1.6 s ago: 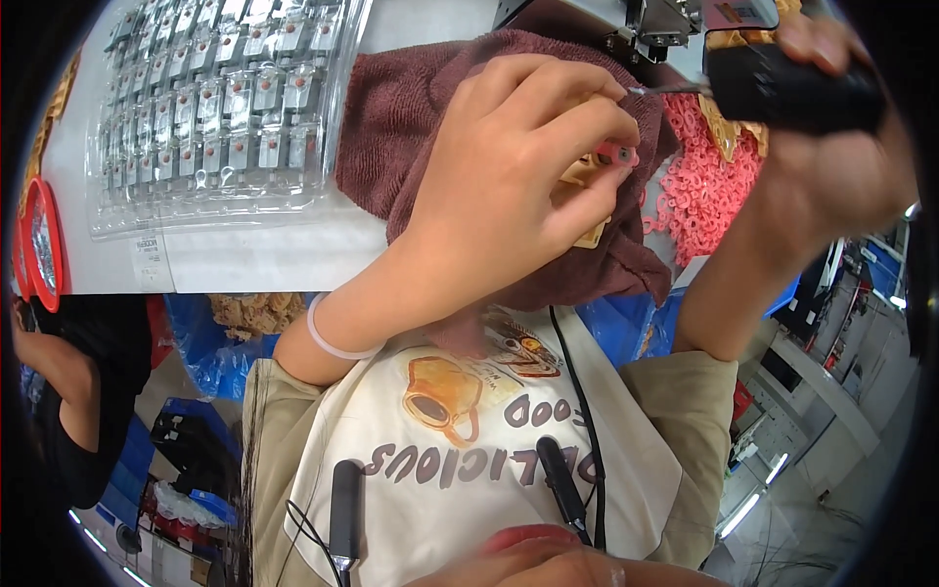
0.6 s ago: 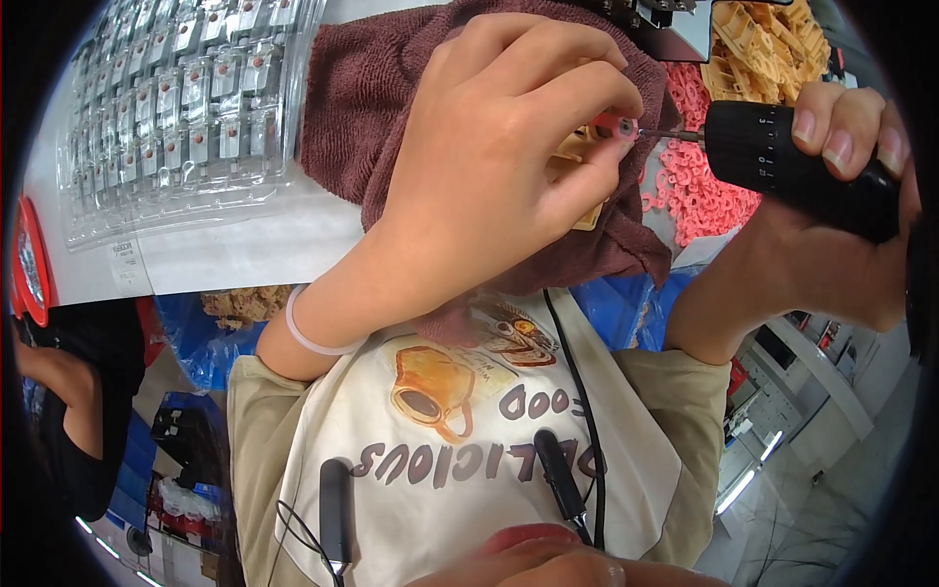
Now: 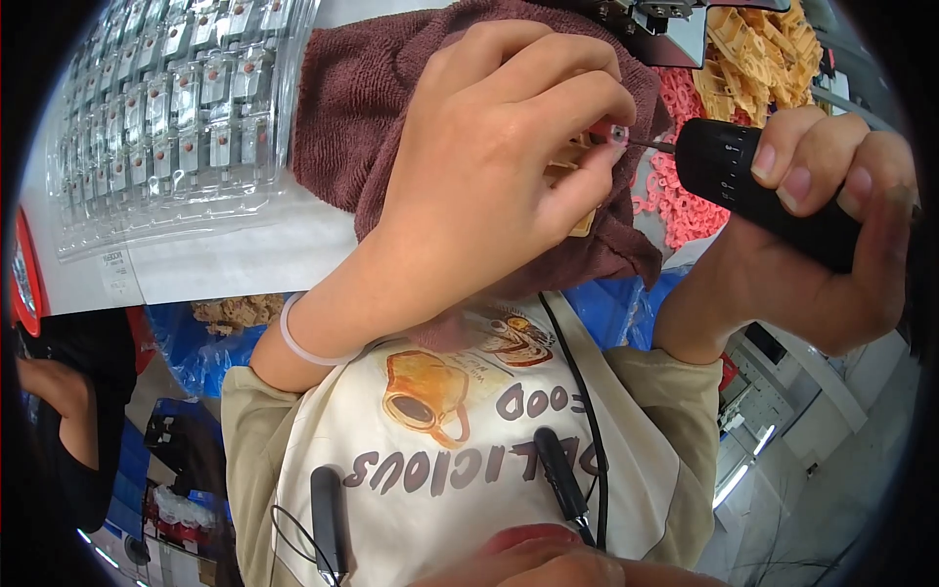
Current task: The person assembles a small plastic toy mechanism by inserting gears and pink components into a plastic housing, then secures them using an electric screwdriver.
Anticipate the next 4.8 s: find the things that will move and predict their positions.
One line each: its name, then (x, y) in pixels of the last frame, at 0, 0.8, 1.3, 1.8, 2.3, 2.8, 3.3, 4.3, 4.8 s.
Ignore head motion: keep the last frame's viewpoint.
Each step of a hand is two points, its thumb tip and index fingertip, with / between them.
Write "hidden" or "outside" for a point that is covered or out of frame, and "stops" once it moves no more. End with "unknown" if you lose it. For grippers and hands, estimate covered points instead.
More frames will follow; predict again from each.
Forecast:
black electric screwdriver: (785, 191) (805, 35) (786, 11) (857, 170) (804, 159) (765, 170) (826, 222) (844, 316) (837, 315)
beige housing with pink bracket: (572, 169) (565, 178) (563, 177) (573, 163) (578, 171) (581, 161) (589, 161) (585, 159) (338, 379)
left hand: (597, 142)/(610, 118) (591, 151)/(611, 121) (590, 150)/(612, 120) (604, 150)/(613, 117) (604, 151)/(615, 114) (602, 146)/(612, 111) (616, 154)/(620, 120) (606, 164)/(618, 103) (386, 420)/(352, 296)
right hand: (886, 239)/(858, 217) (867, 102)/(852, 93) (859, 90)/(847, 88) (897, 225)/(878, 217) (883, 204)/(851, 203) (877, 210)/(830, 220) (901, 251)/(870, 217) (898, 328)/(887, 294) (871, 314)/(855, 291)

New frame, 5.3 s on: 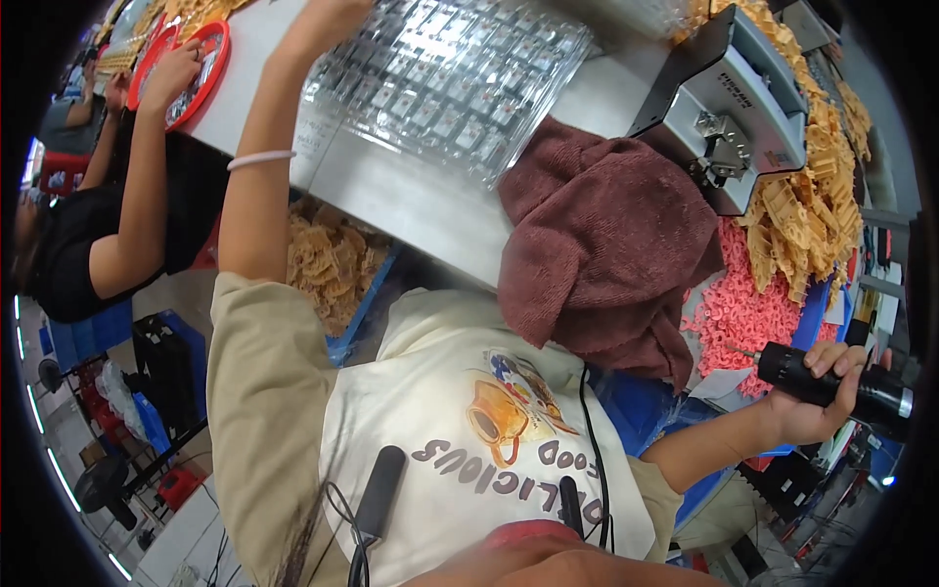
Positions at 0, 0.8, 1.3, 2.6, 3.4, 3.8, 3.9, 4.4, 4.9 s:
black electric screwdriver: (836, 384) (841, 378) (814, 335) (751, 227) stops
beige plastic housing: hidden hidden hidden (881, 265) (688, 236) (635, 198) (634, 198) (639, 225) (642, 229)
small silver motor: hidden outside outside hidden (484, 69) (464, 53) (467, 50) (425, 36) (556, 106)
left hand: outside outside outside (626, 233)/(673, 217) (478, 82)/(512, 57) (466, 66)/(481, 41) (471, 63)/(487, 39) (438, 47)/(446, 16) (544, 119)/(558, 74)
right hand: (852, 380)/(867, 339) (808, 336)/(839, 325) (781, 286)/(802, 275) (878, 278)/(882, 269) (713, 268)/(716, 227) (630, 221)/(643, 189) (622, 216)/(639, 194) (633, 246)/(646, 210) (714, 288)/(726, 264)

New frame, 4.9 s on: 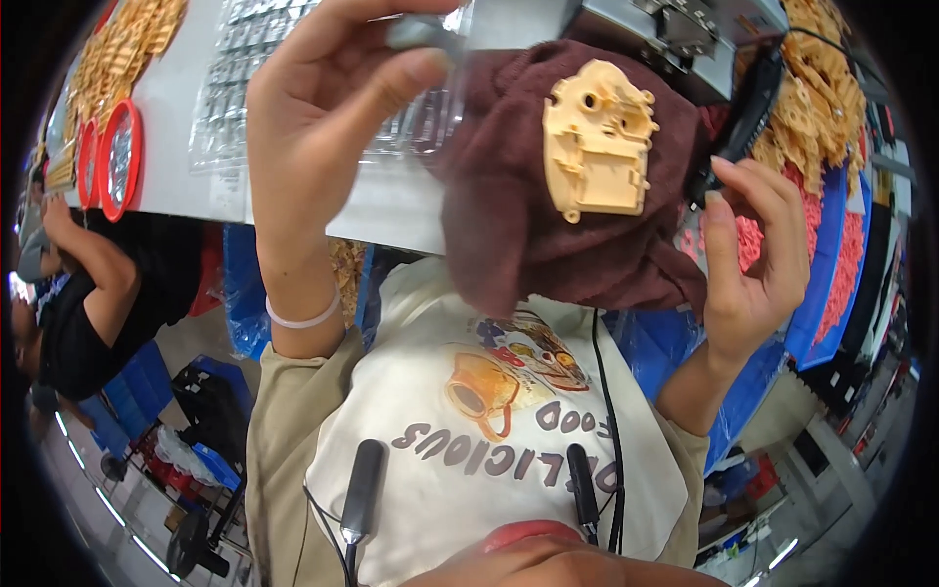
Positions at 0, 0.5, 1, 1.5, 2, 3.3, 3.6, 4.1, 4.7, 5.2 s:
black electric screwdriver: (742, 117) (742, 117) (742, 117) (742, 117) (742, 117) (742, 117) (742, 117) (742, 117) (739, 141) (846, 131)
beige plastic housing: (599, 142) (614, 161) (584, 143) (602, 135) (603, 143) (619, 162) (621, 161) (619, 157) (631, 151) (626, 148)
small silver motor: (418, 35) (640, 123) (615, 115) (638, 113) (640, 115) (648, 132) (655, 134) (649, 124) (657, 124) (654, 130)
pink plastic bracket: hidden hidden hidden hidden (776, 168) (649, 130) stops
left hand: (405, 56)/outside (621, 121)/(646, 107) (584, 209)/(640, 98) (606, 219)/(658, 99) (604, 216)/(658, 85) (608, 155)/(629, 73) (605, 155)/(625, 75) (603, 149)/(622, 79) (629, 161)/(659, 107) (630, 141)/(651, 115)
right hand: (712, 196)/(720, 164) (769, 245)/(778, 222) (759, 174)/(758, 163) (748, 170)/(752, 160) (783, 170)/(780, 163) (648, 146)/(663, 116) (647, 149)/(662, 117) (654, 141)/(671, 123) (758, 112)/(788, 102) unknown

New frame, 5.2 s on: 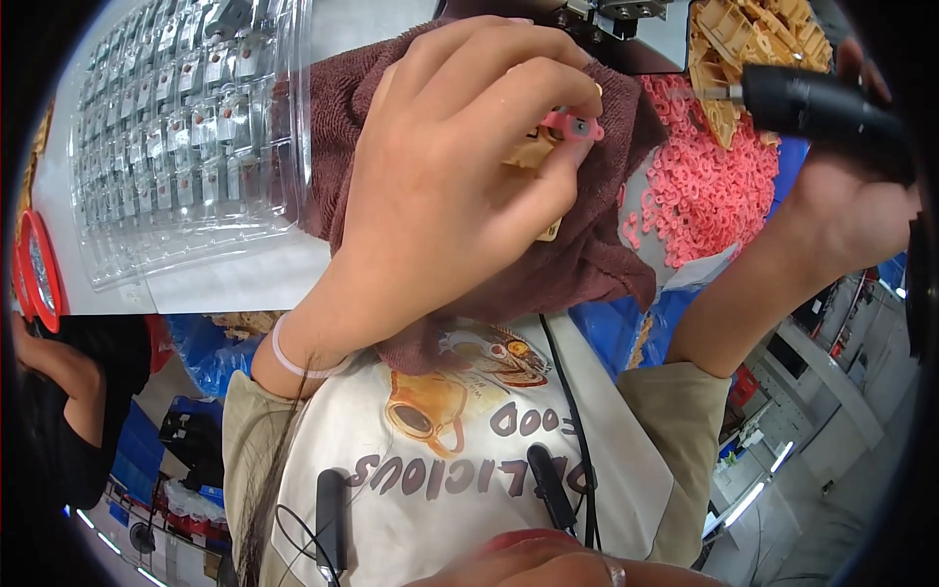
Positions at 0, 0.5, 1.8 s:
black electric screwdriver: (836, 117) (796, 30) (786, 10)
pink plastic bracket: (575, 126) (589, 141) (590, 136)

